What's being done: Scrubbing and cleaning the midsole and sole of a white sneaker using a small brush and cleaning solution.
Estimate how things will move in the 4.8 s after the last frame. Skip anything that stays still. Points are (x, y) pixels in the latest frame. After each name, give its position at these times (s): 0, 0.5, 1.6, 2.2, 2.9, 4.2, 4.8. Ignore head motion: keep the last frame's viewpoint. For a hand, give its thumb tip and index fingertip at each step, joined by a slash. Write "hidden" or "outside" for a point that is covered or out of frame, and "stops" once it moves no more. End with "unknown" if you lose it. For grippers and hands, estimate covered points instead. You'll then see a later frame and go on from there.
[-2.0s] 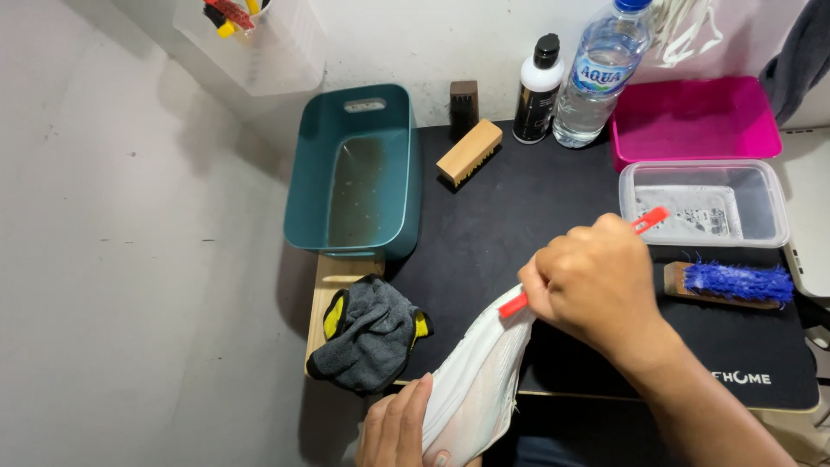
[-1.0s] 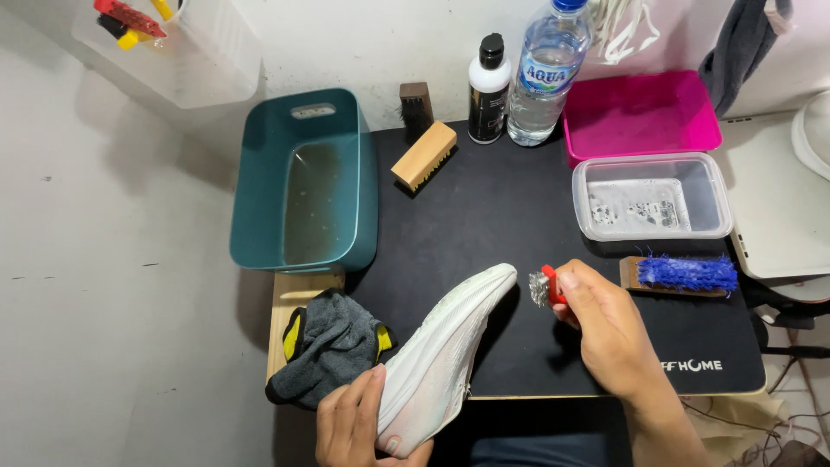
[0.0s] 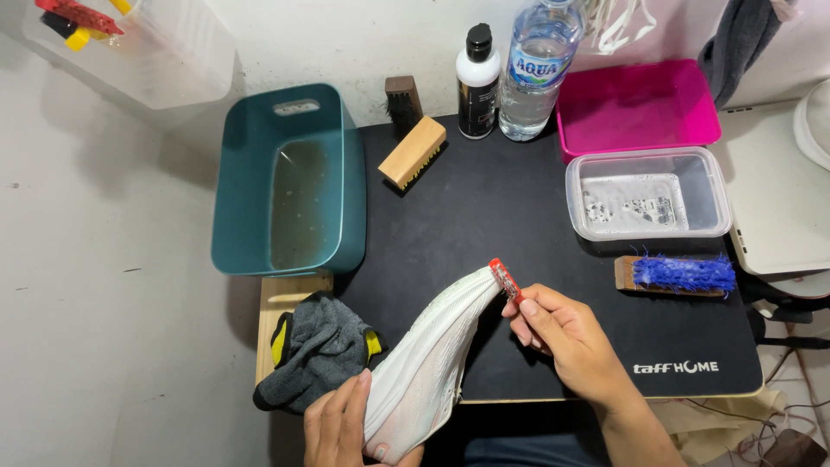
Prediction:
white sneaker: (425, 367) (426, 366) (426, 371) (425, 375) (425, 396) (414, 389) (419, 389)
small red brush: (521, 302) (532, 307) (533, 322) (548, 342) (508, 308) (514, 301) (519, 285)
left hand: (398, 438)/(366, 376) (397, 436)/(366, 376) (411, 432)/(368, 378) (419, 435)/(369, 381) (416, 440)/(385, 369) (396, 443)/(376, 372) (404, 445)/(377, 377)
right hand: (526, 302)/(507, 320) (548, 297)/(515, 323) (518, 328)/(508, 316) (513, 335)/(502, 340) (444, 301)/(473, 338) (461, 284)/(477, 330) (483, 267)/(502, 313)

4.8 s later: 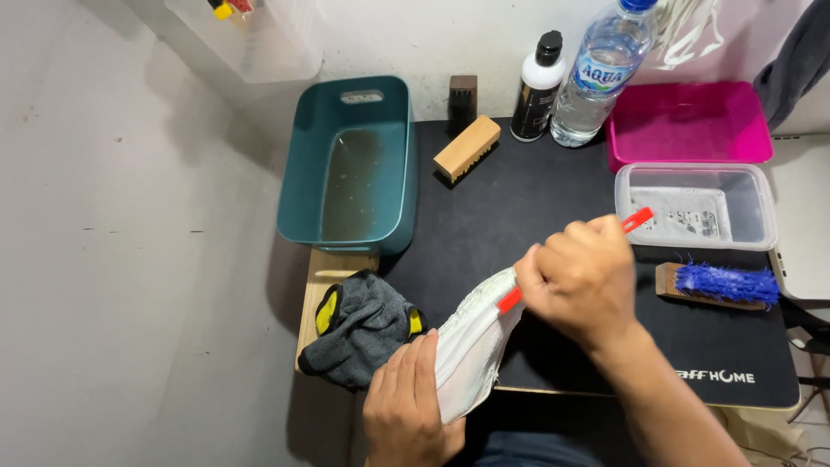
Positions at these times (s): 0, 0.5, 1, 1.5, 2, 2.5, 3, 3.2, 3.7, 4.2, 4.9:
small red brush: (576, 261) (573, 259) (578, 254) (594, 235) (545, 243) (574, 219) (549, 246) (573, 221) (524, 272) (535, 259) (534, 257)
left hand: (452, 399)/(432, 335) (452, 394)/(434, 331) (464, 399)/(436, 331) (459, 402)/(431, 332) (451, 396)/(414, 335) (453, 402)/(419, 337) (470, 408)/(422, 340) (463, 403)/(421, 339) (482, 417)/(422, 339) (462, 411)/(419, 343) (466, 405)/(421, 339)
right hand: (540, 243)/(557, 285) (530, 248)/(552, 285) (548, 239)/(569, 275) (562, 225)/(576, 258) (512, 238)/(534, 271) (546, 212)/(563, 240) (509, 237)/(525, 268) (543, 214)/(557, 245) (475, 264)/(499, 297) (490, 251)/(519, 281) (494, 248)/(521, 280)

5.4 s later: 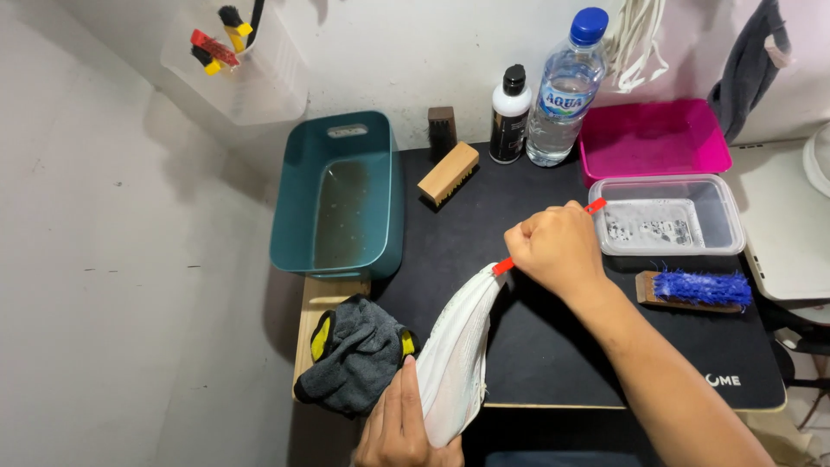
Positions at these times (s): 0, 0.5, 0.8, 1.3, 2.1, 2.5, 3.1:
white sneaker: (453, 361) (450, 356) (451, 362) (446, 372) (444, 371) (442, 385) (447, 370)
small red brush: (550, 237) (535, 245) (536, 243) (491, 278) (502, 273) (477, 307) (553, 267)
left hand: (447, 419)/(407, 359) (449, 412)/(404, 356) (443, 418)/(406, 359) (447, 414)/(403, 360) (436, 424)/(404, 362) (438, 417)/(403, 363) (473, 442)/(405, 362)
right hand: (524, 229)/(546, 254) (507, 237)/(530, 265) (502, 236)/(521, 263) (451, 278)/(478, 310) (469, 283)/(479, 302) (436, 306)/(463, 336) (567, 270)/(549, 258)

